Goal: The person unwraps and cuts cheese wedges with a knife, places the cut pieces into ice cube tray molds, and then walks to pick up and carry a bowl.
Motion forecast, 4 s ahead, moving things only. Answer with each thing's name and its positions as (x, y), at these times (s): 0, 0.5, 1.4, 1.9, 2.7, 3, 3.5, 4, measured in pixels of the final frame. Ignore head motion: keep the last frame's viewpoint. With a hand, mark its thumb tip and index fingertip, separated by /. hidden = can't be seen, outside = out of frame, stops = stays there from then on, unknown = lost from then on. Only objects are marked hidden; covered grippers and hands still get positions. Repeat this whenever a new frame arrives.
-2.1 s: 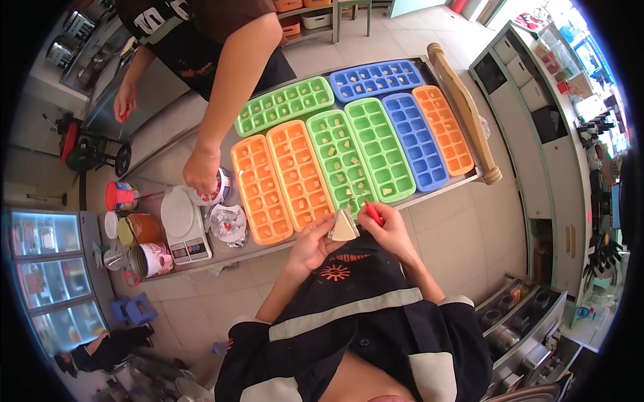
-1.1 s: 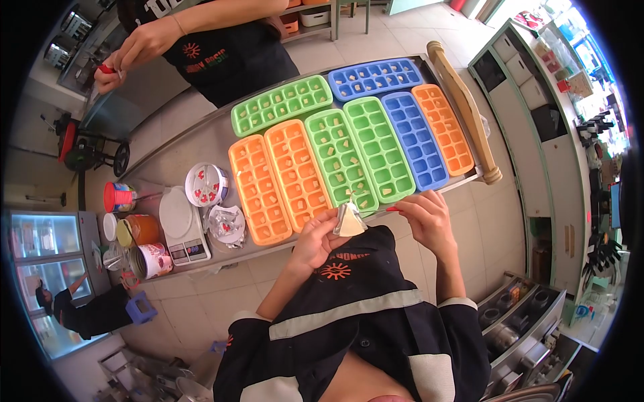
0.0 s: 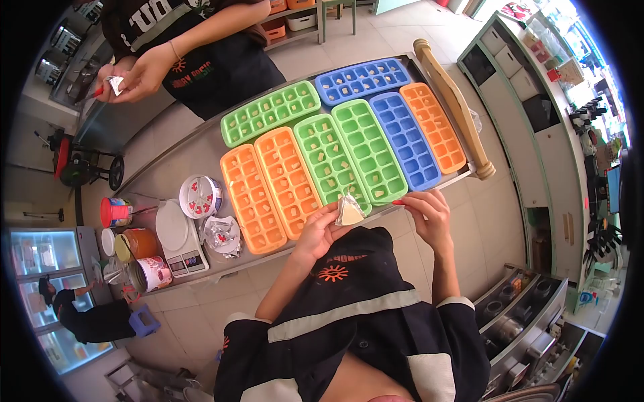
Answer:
red-handled paring knife: (390, 203) (381, 210) (417, 182) (387, 216) (380, 215) (377, 217) (387, 217) (387, 216)
foil-wrapped cheese wedge: (348, 212) (349, 217) (346, 208) (353, 217) (347, 216) (347, 218) (345, 238) (349, 222)
left hand: (334, 211)/(342, 202) (335, 216)/(344, 207) (332, 210)/(340, 201) (338, 216)/(347, 206) (333, 214)/(342, 204) (333, 214)/(343, 206) (336, 227)/(347, 223) (340, 219)/(351, 213)
right hand: (410, 204)/(408, 198) (402, 211)/(398, 205) (430, 193)/(431, 187) (406, 217)/(403, 210) (396, 216)/(392, 209) (393, 216)/(386, 216) (408, 214)/(403, 210) (407, 220)/(402, 213)

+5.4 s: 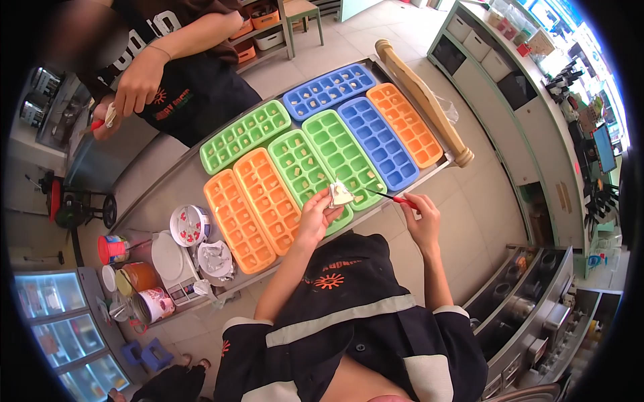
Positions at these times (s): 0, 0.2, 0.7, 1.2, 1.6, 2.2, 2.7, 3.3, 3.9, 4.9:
red-handled paring knife: (392, 198) (377, 191) (379, 177) (355, 191) (352, 193) (346, 196) (360, 185) (382, 170) (356, 195) (354, 173)
foil-wrapped cheese wedge: (340, 194) (340, 189) (325, 184) (314, 187) (305, 189) (311, 192) (314, 189) (314, 188) (320, 188) (313, 186)
left hand: (327, 195)/(333, 187) (329, 191)/(334, 183) (314, 188)/(320, 181) (306, 193)/(313, 184) (298, 196)/(303, 187) (303, 200)/(307, 189) (306, 195)/(312, 185) (307, 195)/(312, 185) (312, 194)/(316, 184) (305, 193)/(309, 185)
right hand: (406, 202)/(408, 196) (388, 195)/(389, 189) (389, 181)/(389, 177) (371, 194)/(372, 189) (367, 197)/(368, 190) (361, 201)/(361, 195) (370, 189)/(371, 184) (391, 177)/(393, 173) (371, 200)/(371, 194) (364, 177)/(366, 174)

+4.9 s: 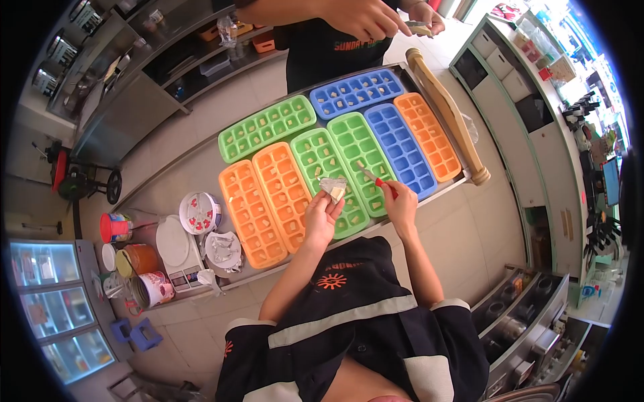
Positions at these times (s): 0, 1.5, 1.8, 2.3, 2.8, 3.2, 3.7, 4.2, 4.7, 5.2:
red-handled paring knife: (376, 180) (382, 184) (387, 180) (380, 186) (401, 171) (397, 175) (398, 177) (371, 201) (375, 174) (379, 165)
foil-wrapped cheese wedge: (334, 188) (334, 186) (330, 179) (320, 183) (319, 184) (325, 184) (327, 184) (330, 184) (346, 146) (309, 142)
left hand: (326, 194)/(330, 186) (327, 193)/(332, 184) (322, 186)/(327, 178) (313, 190)/(317, 181) (314, 190)/(318, 181) (319, 191)/(324, 183) (321, 191)/(325, 182) (324, 192)/(327, 183) (339, 152)/(340, 145) (302, 150)/(300, 138)
right hand: (386, 185)/(388, 182) (391, 192)/(393, 187) (400, 184)/(402, 180) (392, 190)/(393, 189) (408, 179)/(410, 174) (407, 187)/(406, 179) (409, 184)/(410, 178) (386, 208)/(387, 201) (387, 183)/(389, 178) (389, 171)/(389, 167)

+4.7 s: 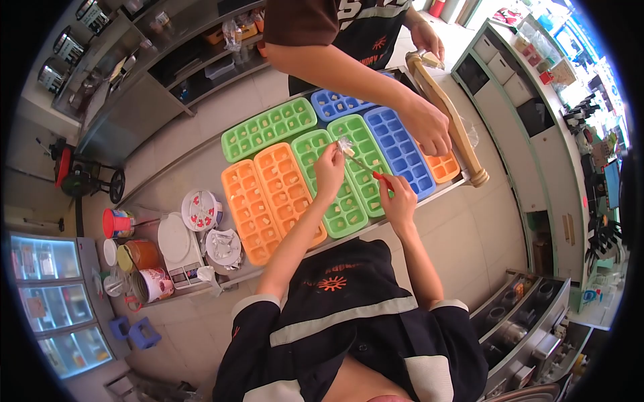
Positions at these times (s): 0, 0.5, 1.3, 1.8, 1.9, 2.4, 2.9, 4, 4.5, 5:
red-handled paring knife: (373, 173) (377, 165) (380, 176) (375, 170) (377, 172) (360, 208) (324, 218) (352, 222) (354, 221) (355, 209)
foil-wrapped cheese wedge: (345, 147) (309, 141) hidden hidden hidden hidden hidden hidden hidden hidden
foil-wrapped cheese wedge: hidden hidden (187, 207) (187, 207) (190, 203) (191, 202) (290, 209) (318, 222) (323, 219) (311, 209)
left hand: (338, 152)/(339, 145) (302, 149)/(301, 138) (193, 241)/(187, 230) (193, 221)/(189, 213) (198, 204)/(190, 202) (196, 206)/(190, 196) (288, 211)/(275, 208) (315, 223)/(313, 205) (324, 225)/(323, 221) (285, 201)/(298, 197)
right hand: (384, 182)/(387, 177) (387, 171)/(387, 167) (385, 179)/(386, 174) (386, 180)/(385, 171) (386, 181)/(384, 174) (351, 210)/(362, 222) (311, 220)/(312, 214) (332, 233)/(332, 232) (334, 227)/(335, 228) (346, 216)/(344, 213)

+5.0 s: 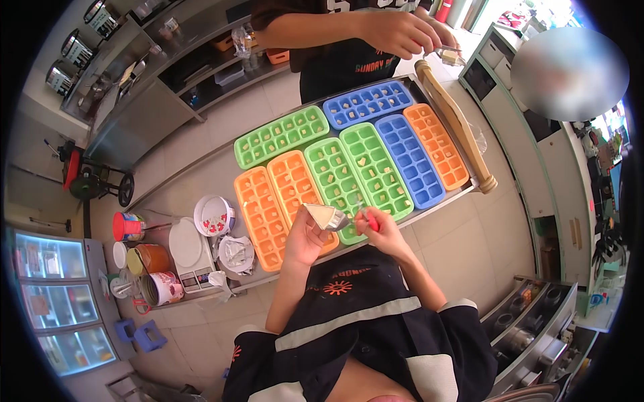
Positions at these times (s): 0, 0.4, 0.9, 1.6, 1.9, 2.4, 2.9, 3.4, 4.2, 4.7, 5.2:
red-handled paring knife: (368, 216) (370, 213) (368, 216) (363, 212) (364, 217) (371, 211) (358, 225) (361, 231) (408, 188) (410, 173) (408, 171)
foil-wrapped cheese wedge: (325, 216) (341, 234) (344, 241) (344, 239) (348, 240) (354, 239) (346, 243) (331, 250) (368, 201) (380, 195) (375, 185)
left hand: (299, 208)/(313, 205) (322, 217)/(329, 214) (337, 223)/(341, 223) (335, 225)/(337, 222) (342, 234)/(341, 232) (340, 231)/(343, 228) (338, 233)/(340, 234) (319, 237)/(327, 235) (355, 201)/(363, 192) (367, 198)/(370, 189) (360, 189)/(367, 178)
right hand: (359, 223)/(357, 220) (352, 227)/(351, 227) (352, 235)/(353, 233) (355, 229)/(355, 231) (360, 230)/(361, 232) (363, 229)/(362, 233) (358, 234)/(360, 232) (344, 239)/(343, 243) (423, 189)/(423, 182) (429, 171)/(427, 165) (426, 171)/(424, 165)

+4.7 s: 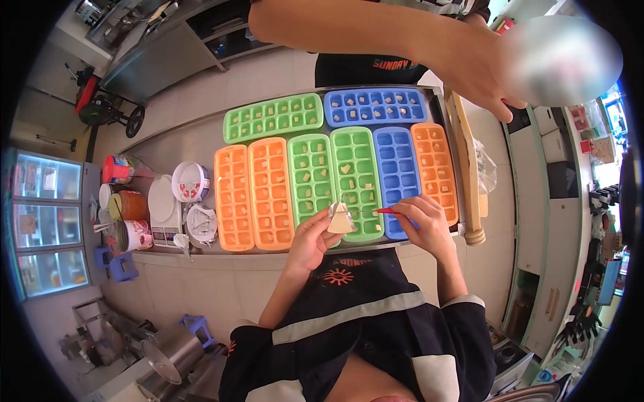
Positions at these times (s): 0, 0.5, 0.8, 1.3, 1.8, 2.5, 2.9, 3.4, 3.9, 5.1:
red-handled paring knife: (378, 210) (377, 207) (387, 186) (383, 201) (372, 204) (361, 176) (369, 179) (363, 206) stops
foil-wrapped cheese wedge: (340, 220) (336, 209) (339, 189) (335, 191) (334, 198) (322, 189) (320, 187) (325, 191) (330, 197) (329, 204)
left hand: (326, 218)/(336, 207) (321, 207)/(335, 195) (326, 189)/(337, 179) (322, 188)/(332, 180) (321, 194)/(333, 186) (310, 190)/(319, 181) (306, 189)/(314, 179) (309, 192)/(320, 182) (312, 196)/(326, 186) (310, 201)/(328, 191)
right hand: (401, 215)/(400, 208) (398, 213)/(396, 207) (400, 197)/(401, 190) (400, 210)/(402, 203) (390, 212)/(390, 204) (372, 188)/(373, 183) (381, 192)/(382, 188) (382, 213)/(380, 207) (388, 213)/(387, 207) (385, 217)/(385, 209)

